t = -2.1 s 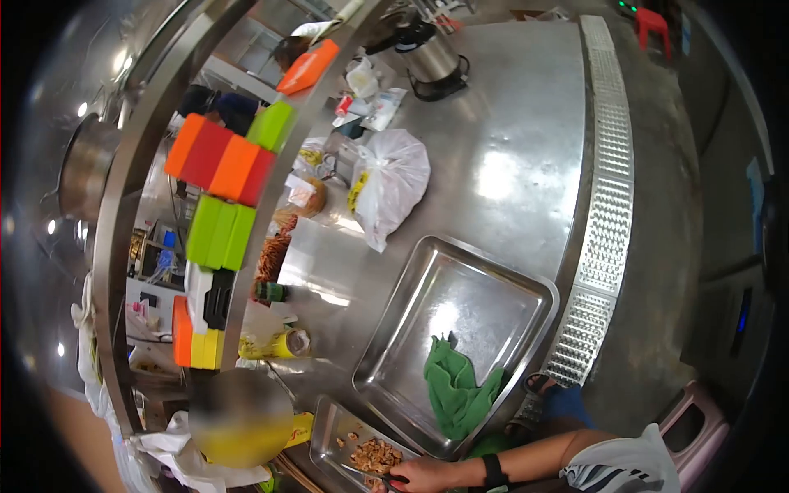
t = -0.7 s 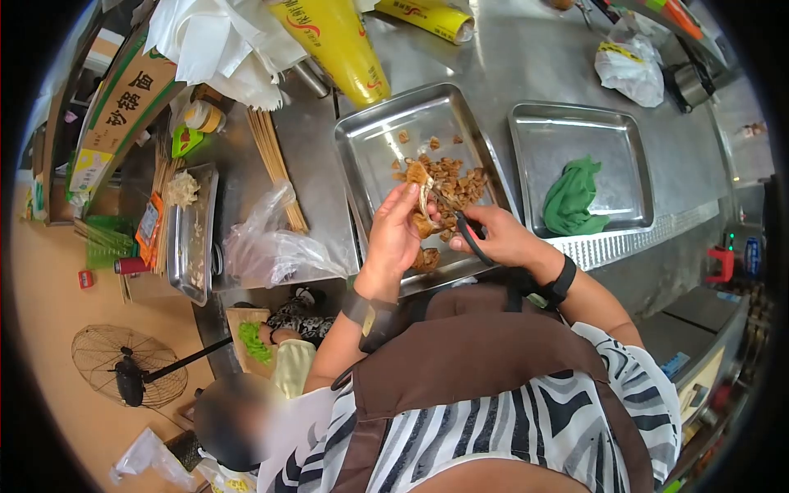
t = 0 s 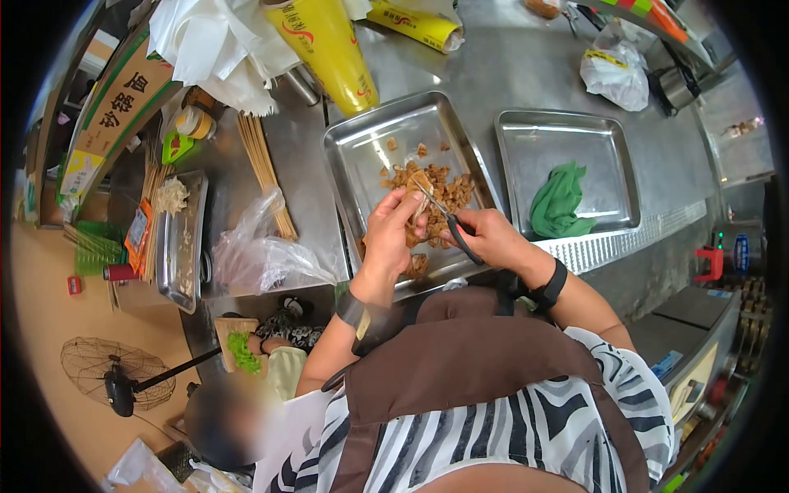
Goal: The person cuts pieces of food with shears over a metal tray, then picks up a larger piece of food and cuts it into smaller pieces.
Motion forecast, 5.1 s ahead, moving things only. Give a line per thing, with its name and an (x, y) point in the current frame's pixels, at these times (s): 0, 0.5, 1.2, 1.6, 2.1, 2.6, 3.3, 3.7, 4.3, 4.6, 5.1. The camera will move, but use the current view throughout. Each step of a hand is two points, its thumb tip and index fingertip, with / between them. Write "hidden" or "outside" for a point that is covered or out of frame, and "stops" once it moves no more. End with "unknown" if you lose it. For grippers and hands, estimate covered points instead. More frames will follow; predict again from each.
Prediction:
black-handled kitchen shears: (449, 218) (456, 220) (452, 224) (452, 223) (459, 207) (456, 196) (450, 219) (450, 219) (461, 207) (465, 198) (474, 195)
piece of browned meat: (418, 201) (420, 217) (426, 215) (424, 217) (429, 217) (436, 222) (426, 217) (426, 220) (433, 227) (443, 226) (433, 221)
left hand: (417, 195)/(417, 193) (421, 206)/(425, 205) (423, 201)/(423, 194) (421, 198)/(421, 194) (427, 202)/(428, 192) (429, 211)/(430, 207) (420, 195)/(420, 190) (420, 194)/(420, 192) (432, 206)/(432, 198) (438, 208)/(447, 204) (416, 196)/(419, 194)
right hand: (445, 234)/(460, 235) (449, 233)/(470, 237) (444, 241)/(461, 240) (445, 235)/(460, 240) (450, 221)/(463, 230) (441, 204)/(442, 206) (443, 239)/(452, 228) (443, 235)/(459, 234) (451, 222)/(461, 230) (446, 207)/(448, 208) (468, 214)/(477, 216)

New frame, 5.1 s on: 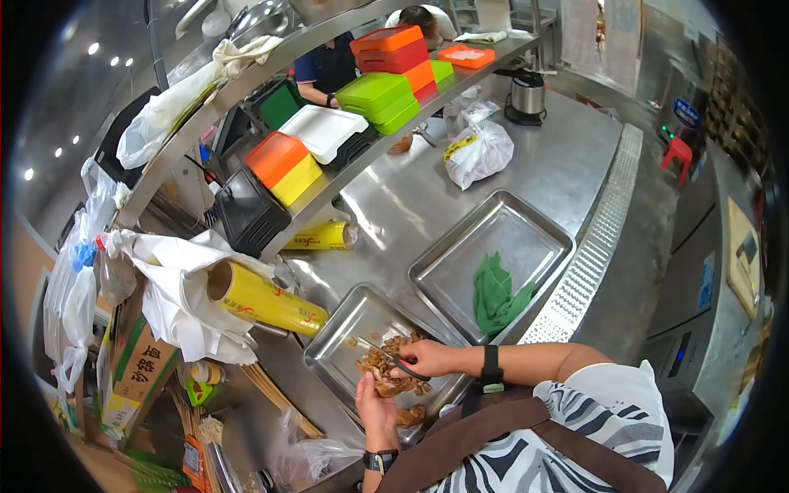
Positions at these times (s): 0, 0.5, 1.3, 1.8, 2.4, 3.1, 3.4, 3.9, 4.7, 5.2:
black-handled kitchen shears: (393, 359) (400, 373) (402, 371) (398, 356) (411, 382) (405, 380) (405, 379) (404, 381) (408, 372) (404, 380)
left hand: (369, 375)/(372, 372) (365, 364)/(368, 360) (376, 369)/(379, 366) (383, 370)/(389, 365) (368, 379)/(370, 375) (375, 378)/(373, 374) (381, 380)/(379, 377) (375, 380)/(374, 379) (370, 381)/(370, 376) (376, 376)/(376, 372)
right hand: (392, 374)/(407, 368) (400, 388)/(414, 377) (399, 381)/(414, 376) (392, 371)/(400, 370) (413, 398)/(427, 383) (406, 393)/(424, 381) (407, 391)/(424, 380) (405, 392)/(417, 387) (402, 384)/(412, 375) (402, 394)/(417, 386)

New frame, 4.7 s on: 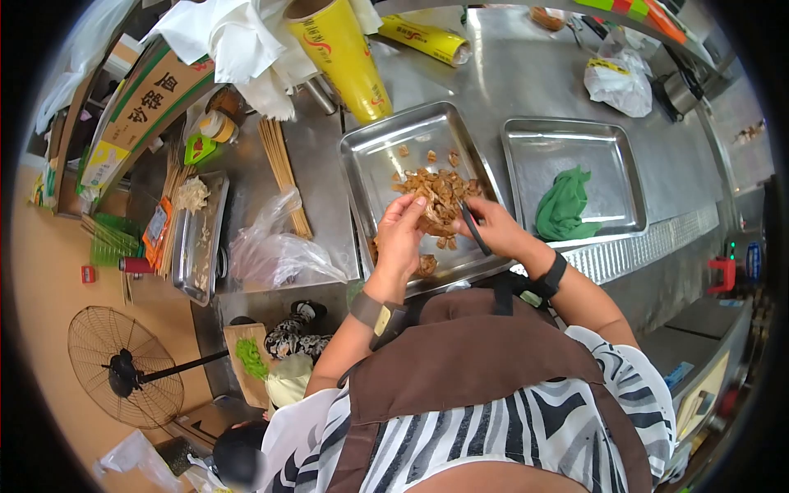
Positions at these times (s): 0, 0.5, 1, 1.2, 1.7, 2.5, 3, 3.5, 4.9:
black-handled kitchen shears: (466, 216) (456, 222) (456, 218) (466, 209) (460, 190) (480, 215) (461, 212) (463, 210) (461, 221)
piece of browned meat: (435, 212) (438, 221) (439, 225) (440, 224) (451, 229) (441, 197) (443, 211) (444, 212) (435, 214)
left hand: (421, 200)/(422, 195) (430, 198)/(430, 194) (432, 200)/(432, 196) (429, 203)/(429, 198) (441, 210)/(445, 203) (428, 176)/(428, 171) (433, 189)/(434, 186) (434, 186)/(434, 183) (427, 199)/(431, 193)
right hand: (453, 225)/(465, 222) (448, 235)/(463, 237) (448, 232)/(460, 238) (453, 224)/(463, 230) (448, 204)/(452, 204) (469, 232)/(477, 231) (454, 229)/(470, 228) (456, 222)/(468, 231) (454, 238)/(469, 241)

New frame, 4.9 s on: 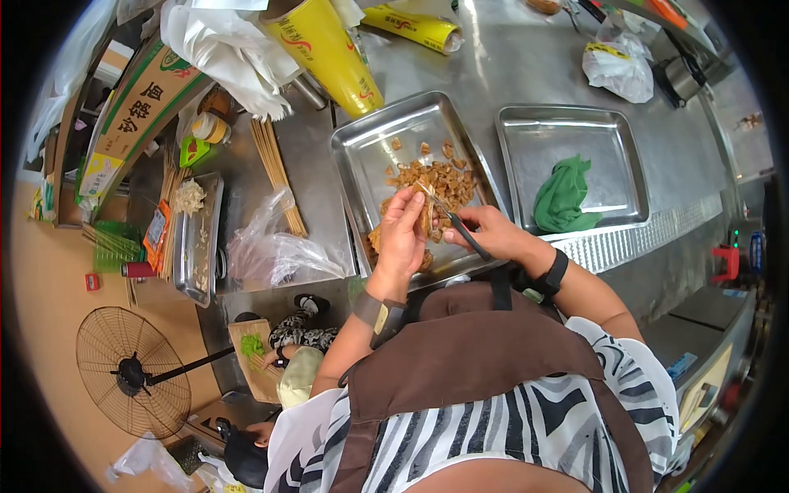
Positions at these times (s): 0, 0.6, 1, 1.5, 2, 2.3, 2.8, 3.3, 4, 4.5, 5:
black-handled kitchen shears: (452, 218) (450, 218) (458, 211) (454, 225) (452, 227) (451, 227) (446, 195) (455, 185) (453, 187) (459, 222) (456, 219)
piece of browned meat: (425, 212) (422, 217) (416, 213) (421, 219) (423, 225) (422, 231) (435, 232) (437, 215) (438, 210) (428, 207) (428, 211)
left hand: (417, 197)/(421, 189) (415, 197)/(418, 192) (416, 207)/(416, 193) (419, 207)/(412, 197) (422, 211)/(416, 202) (423, 215)/(417, 206) (434, 216)/(428, 209) (446, 218)/(436, 201) (438, 213)/(440, 208) (421, 201)/(421, 195) (424, 203)/(424, 199)
right hand: (445, 237)/(462, 238) (445, 233)/(466, 238) (452, 224)/(468, 231) (449, 243)/(468, 241) (448, 244)/(468, 241) (450, 245)/(471, 241) (442, 213)/(446, 223) (445, 201)/(452, 206) (445, 203)/(449, 207) (453, 243)/(471, 239) (450, 236)/(473, 234)

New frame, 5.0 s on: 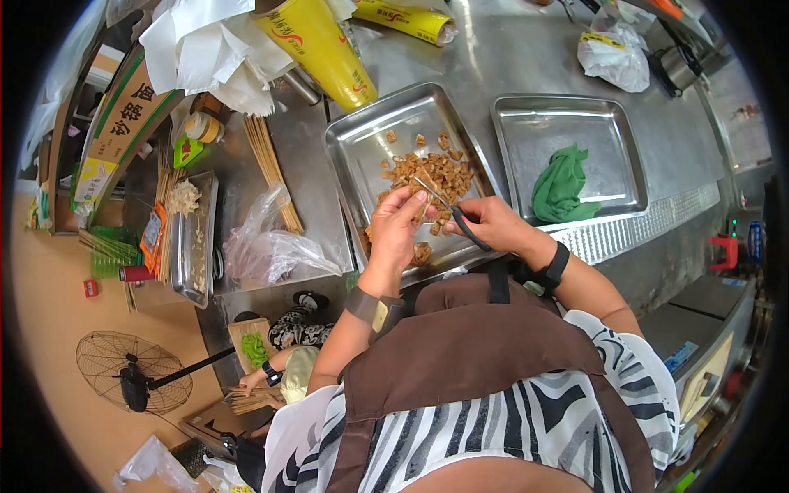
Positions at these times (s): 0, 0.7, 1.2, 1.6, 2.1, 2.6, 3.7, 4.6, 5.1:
black-handled kitchen shears: (454, 211) (464, 216) (453, 218) (453, 218) (453, 200) (450, 191) (455, 216) (461, 229) (456, 227)
piece of browned meat: (425, 203) (418, 199) (425, 201) (427, 207) (433, 216) (440, 222) (428, 207) (424, 199) (428, 211)
left hand: (421, 195)/(421, 191) (412, 192)/(413, 185) (422, 198)/(415, 190) (424, 200)/(416, 193) (430, 204)/(425, 199) (440, 221)/(442, 217) (423, 199)/(423, 194) (419, 203)/(416, 197) (422, 209)/(420, 207)
right hand: (449, 228)/(471, 226) (457, 232)/(478, 232) (448, 234)/(463, 235) (449, 234)/(466, 233) (445, 223)/(459, 225) (443, 211)/(451, 215) (449, 233)/(471, 231) (455, 245)/(476, 240) (453, 243)/(473, 240)

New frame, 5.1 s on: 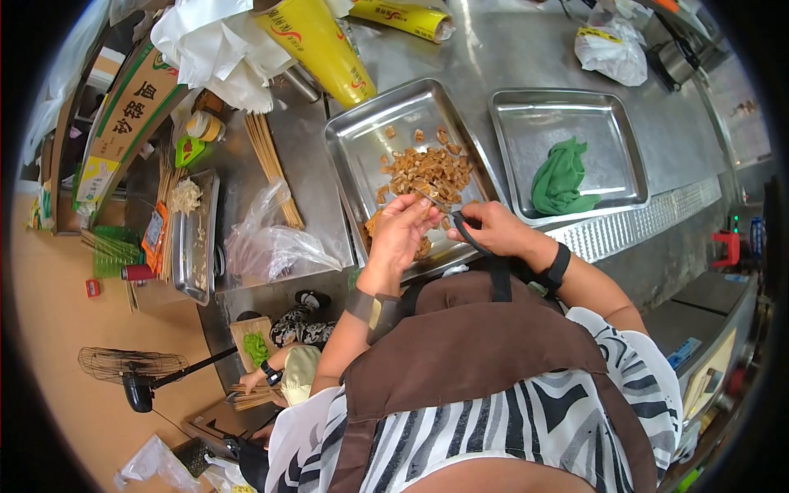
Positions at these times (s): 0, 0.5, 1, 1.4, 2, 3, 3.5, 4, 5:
piece of browned meat: (427, 202) (427, 207) (415, 189) (423, 196) (428, 199) (430, 210) (432, 213) (431, 215) hidden
large golden-brown piece of food: (371, 224) (371, 224) (371, 224) (371, 224) (371, 224) (371, 224) (371, 224) (371, 224) (393, 209)
left hand: (420, 200)/(418, 198) (421, 203)/(419, 202) (413, 195)/(407, 186) (423, 197)/(415, 190) (423, 202)/(421, 195) (423, 204)/(423, 201) (422, 207)/(422, 203) (423, 209)/(422, 207) (397, 211)/(400, 205)

